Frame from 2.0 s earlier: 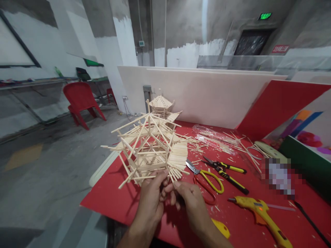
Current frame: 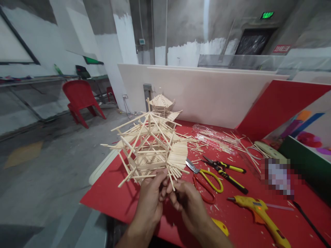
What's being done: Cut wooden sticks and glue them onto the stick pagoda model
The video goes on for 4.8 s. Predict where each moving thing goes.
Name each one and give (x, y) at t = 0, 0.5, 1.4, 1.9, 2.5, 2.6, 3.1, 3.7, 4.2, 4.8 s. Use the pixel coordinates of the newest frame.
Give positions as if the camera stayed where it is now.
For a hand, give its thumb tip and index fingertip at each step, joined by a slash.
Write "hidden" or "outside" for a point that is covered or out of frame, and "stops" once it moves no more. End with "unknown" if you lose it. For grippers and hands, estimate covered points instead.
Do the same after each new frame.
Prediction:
short wooden stick: (172, 183) (172, 204) (168, 180) (169, 179) (170, 181) (170, 181) (171, 179) stops
left hand: (169, 169)/(165, 181) (169, 198)/(166, 203) (168, 176)/(164, 185) (169, 172)/(164, 182) (171, 169)/(166, 178) stops
right hand: (174, 185)/(168, 194) (176, 199)/(176, 218) (167, 187)/(165, 205) (168, 184)/(166, 203) (174, 184)/(166, 196) (175, 184)/(166, 193) (175, 184)/(168, 193) stops

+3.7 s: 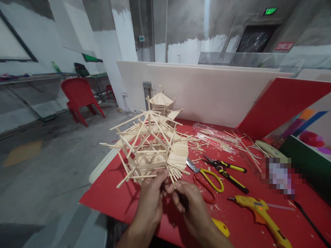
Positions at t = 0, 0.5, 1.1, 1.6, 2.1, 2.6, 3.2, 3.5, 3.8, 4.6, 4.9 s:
short wooden stick: (172, 180) (172, 180) (171, 179) (175, 217) (209, 234) (201, 183) (206, 180) (211, 185) (202, 194) (205, 200) (207, 203)
black and yellow snips: (225, 170) (225, 170) (225, 170) (225, 170) (225, 170) (223, 166) (271, 174) (233, 203) (223, 208) (224, 212) (225, 212)
left hand: (172, 169)/(167, 177) (172, 169)/(167, 178) (172, 169)/(167, 178) (169, 203)/(170, 200) (213, 238)/outside (205, 186)/(201, 187) (211, 183)/(206, 184) (217, 190)/(212, 190) (209, 195)/(207, 197) (208, 201)/(213, 214) (210, 205)/(215, 214)
right hand: (175, 183)/(169, 193) (174, 182)/(169, 194) (174, 183)/(169, 194) (183, 224)/(181, 238) (220, 243)/outside (237, 184)/(229, 164) (261, 194)/(240, 178) (248, 231)/(235, 194) (247, 240)/(230, 195) (245, 242)/(227, 196) (248, 245)/(226, 203)

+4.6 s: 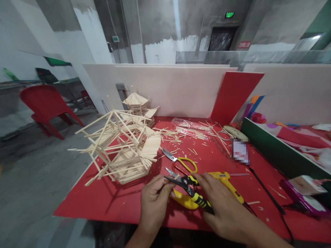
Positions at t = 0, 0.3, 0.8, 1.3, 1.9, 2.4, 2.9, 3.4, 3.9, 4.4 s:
short wooden stick: (171, 182) (173, 184) (175, 184) (178, 187) (156, 175) (141, 165) (144, 165) stops
black and yellow snips: (190, 189) (191, 189) (192, 189) (200, 185) (201, 155) (205, 157) stops
left hand: (173, 182)/(177, 191) (174, 184)/(178, 191) (177, 185)/(178, 203) (178, 186)/(180, 196) (146, 183)/(143, 193) (139, 160)/(137, 170) (142, 159)/(140, 167) (142, 159)/(142, 164) (143, 159)/(143, 164) (143, 159)/(141, 168)
right hand: (208, 209)/(193, 176) (209, 210)/(193, 182) (209, 210)/(194, 184) (206, 206)/(194, 186) (198, 160)/(202, 153) (148, 171)/(152, 174) (149, 170)/(150, 169) (149, 169)/(148, 168) (151, 169)/(149, 169) (164, 171)/(161, 173)

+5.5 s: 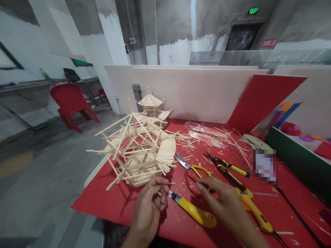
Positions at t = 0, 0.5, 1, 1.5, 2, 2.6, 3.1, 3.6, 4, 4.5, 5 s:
short wooden stick: (161, 180) (161, 195) (162, 181) (161, 175) (160, 173) stops
left hand: (163, 186)/(165, 181) (161, 184)/(166, 179) (162, 175)/(159, 184) (162, 170)/(157, 180) (162, 166)/(157, 175) (161, 167)/(155, 172) stops
right hand: (200, 186)/(196, 185) (167, 199)/(162, 199) (166, 190)/(163, 187) (167, 186)/(162, 184) (166, 186)/(162, 185) (165, 188)/(161, 188) (165, 188)/(162, 188) (166, 187)/(164, 178) (165, 187)/(162, 177) stops

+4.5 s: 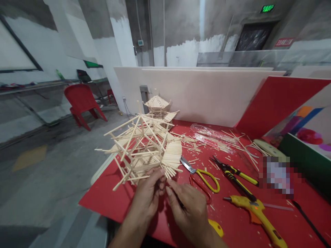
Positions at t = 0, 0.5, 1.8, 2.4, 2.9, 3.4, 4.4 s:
short wooden stick: (166, 175) (166, 175) (166, 173) (165, 174) (165, 176) (158, 175) (156, 176)
yellow hot glue gun: (255, 209) (255, 209) (255, 209) (253, 201) (250, 193) (166, 167) (158, 163)
left hand: (167, 169)/(161, 173) (167, 169)/(161, 173) (168, 170)/(162, 171) (166, 170)/(161, 172) (164, 172)/(159, 170) (160, 181)/(157, 176) (159, 183)/(160, 184)
right hand: (170, 191)/(167, 181) (170, 191)/(167, 182) (217, 185)/(215, 184) unknown

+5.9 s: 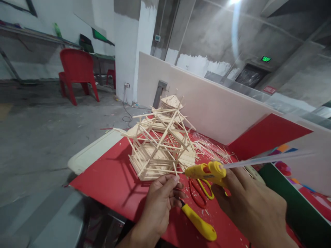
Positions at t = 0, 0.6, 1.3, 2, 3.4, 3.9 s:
short wooden stick: (175, 170) (181, 169) (183, 170) stops
yellow hot glue gun: (211, 172) (234, 188) (257, 204) stops
left hand: (180, 178)/(176, 181) (186, 175)/(180, 179) (187, 170)/(180, 177) (186, 165)/(179, 166) stops

